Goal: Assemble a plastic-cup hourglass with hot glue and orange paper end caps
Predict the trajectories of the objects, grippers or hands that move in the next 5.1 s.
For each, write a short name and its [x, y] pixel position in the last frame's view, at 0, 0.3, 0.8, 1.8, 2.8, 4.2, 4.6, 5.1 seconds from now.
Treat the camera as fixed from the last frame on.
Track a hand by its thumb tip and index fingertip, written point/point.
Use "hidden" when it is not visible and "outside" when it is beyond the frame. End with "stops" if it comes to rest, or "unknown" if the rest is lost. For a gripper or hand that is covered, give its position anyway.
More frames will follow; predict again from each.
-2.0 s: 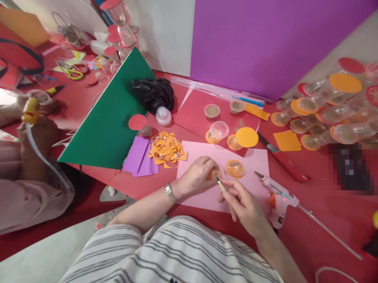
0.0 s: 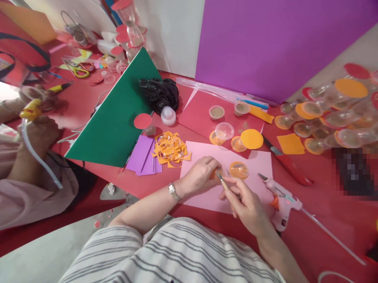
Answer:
wooden-handled craft knife: [225, 186] [239, 186] [275, 182] [246, 182] [247, 185] [244, 214] stops
clear plastic cup with orange cap: [216, 174] [213, 167] [210, 165] stops
clear plastic cup with orange cap: [239, 171] [239, 171] [239, 171] [229, 176] [228, 178] stops
left hand: [221, 179]/[222, 170] [219, 178]/[220, 162] [220, 169]/[221, 165] [217, 163]/[220, 158] [230, 183]/[230, 172] [228, 188]/[229, 175] [231, 191]/[229, 174] [231, 190]/[230, 177]
right hand: [225, 188]/[222, 183] [239, 190]/[236, 186] [257, 180]/[258, 178] [232, 179]/[238, 189] [233, 181]/[235, 178] [242, 198]/[234, 199] [242, 197]/[236, 199] [241, 195]/[237, 201]

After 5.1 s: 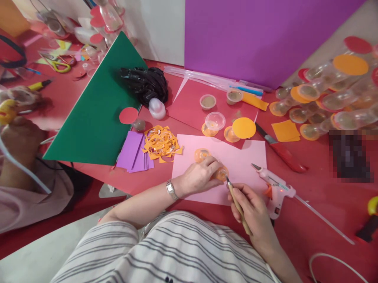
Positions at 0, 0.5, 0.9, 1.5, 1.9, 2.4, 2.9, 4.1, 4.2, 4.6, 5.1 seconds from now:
left hand: [224, 182]/[223, 169] [223, 182]/[223, 169] [224, 182]/[223, 168] [222, 183]/[224, 167] [223, 182]/[224, 169] [218, 182]/[226, 168] [222, 181]/[224, 170] [205, 158]/[207, 161] [186, 145]/[189, 149] [181, 149]/[184, 148] [220, 180]/[222, 168]
right hand: [232, 187]/[230, 193] [232, 186]/[229, 189] [230, 182]/[228, 187] [232, 184]/[229, 189] [230, 180]/[228, 185] [230, 183]/[228, 187] [230, 180]/[227, 186] [226, 182]/[225, 187] [228, 182]/[227, 187] [233, 185]/[230, 186] [229, 187]/[226, 188]

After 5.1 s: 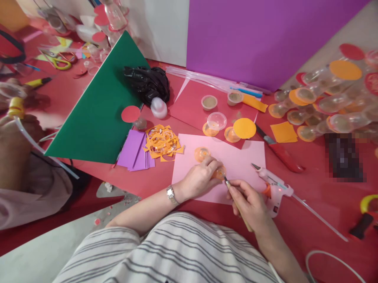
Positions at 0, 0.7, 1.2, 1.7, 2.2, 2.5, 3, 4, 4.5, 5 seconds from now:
wooden-handled craft knife: [237, 204] [230, 187] [228, 184] [229, 182] [227, 182] [227, 181] [244, 183] [322, 198] stops
clear plastic cup with orange cap: [219, 172] [218, 173] [218, 172] [218, 173] [218, 173] [218, 173] [218, 172] [227, 178] [223, 179] [221, 182]
red-and-black needle-nose pliers: [363, 223] [363, 223] [363, 223] [363, 223] [363, 223] [363, 223] [363, 223] outside [377, 211] [372, 210]
left hand: [220, 179]/[222, 167] [220, 179]/[223, 168] [219, 178]/[223, 168] [219, 177]/[224, 167] [219, 177]/[224, 167] [220, 177]/[224, 167] [219, 181]/[222, 169] [233, 193]/[229, 169] [235, 201]/[229, 175] [228, 196]/[231, 179]
right hand: [229, 186]/[226, 187] [227, 183]/[225, 186] [226, 182]/[225, 185] [228, 182]/[226, 184] [227, 181]/[225, 184] [228, 181]/[222, 181] [246, 186]/[241, 181] [367, 207]/outside unknown

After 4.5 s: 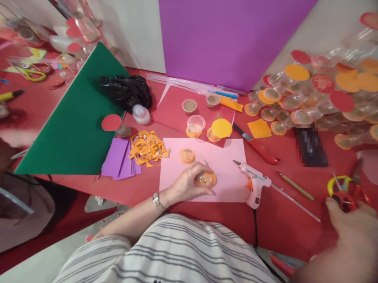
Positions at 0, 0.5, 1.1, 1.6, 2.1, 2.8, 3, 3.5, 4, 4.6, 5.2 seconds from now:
clear plastic cup with orange cap: [207, 179] [207, 182] [202, 178] [204, 176] [204, 177] [203, 179] [203, 179] [203, 179] [208, 176] [213, 176] [217, 174]
red-and-black needle-nose pliers: [338, 192] [331, 192] [226, 209] [223, 210] [221, 210] [221, 208] [219, 206] [258, 202] [296, 197] [329, 194] [323, 195]
left hand: [218, 199]/[213, 175] [214, 194]/[216, 178] [209, 182]/[206, 177] [208, 178]/[206, 180] [203, 173]/[204, 178] [167, 156]/[170, 158] [147, 148]/[152, 148] [184, 167]/[185, 160] [204, 182]/[212, 173] [218, 184]/[220, 169] [227, 180]/[226, 176]

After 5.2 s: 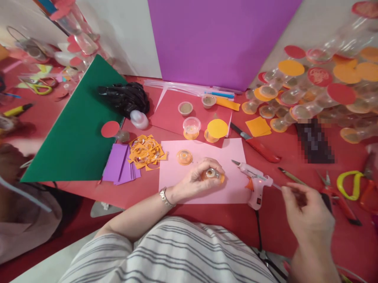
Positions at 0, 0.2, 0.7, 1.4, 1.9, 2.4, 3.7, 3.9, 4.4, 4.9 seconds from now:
clear plastic cup with orange cap: [213, 175] [211, 176] [209, 175] [204, 176] [206, 172] stops
pink hot glue gun: [256, 178] [256, 179] [257, 178] [257, 179] [261, 182] [261, 190] [252, 205] stops
left hand: [222, 181]/[222, 177] [217, 172]/[219, 178] [215, 171]/[217, 173] [206, 164]/[214, 172] [213, 182]/[212, 167] [216, 184]/[213, 166] [212, 176]/[211, 163] stops
right hand: [283, 183]/[286, 185] [260, 189]/[268, 194] [250, 190]/[260, 192] [256, 189]/[264, 188] [248, 196]/[254, 195] [242, 201]/[243, 199] [237, 221]/[234, 214] stops

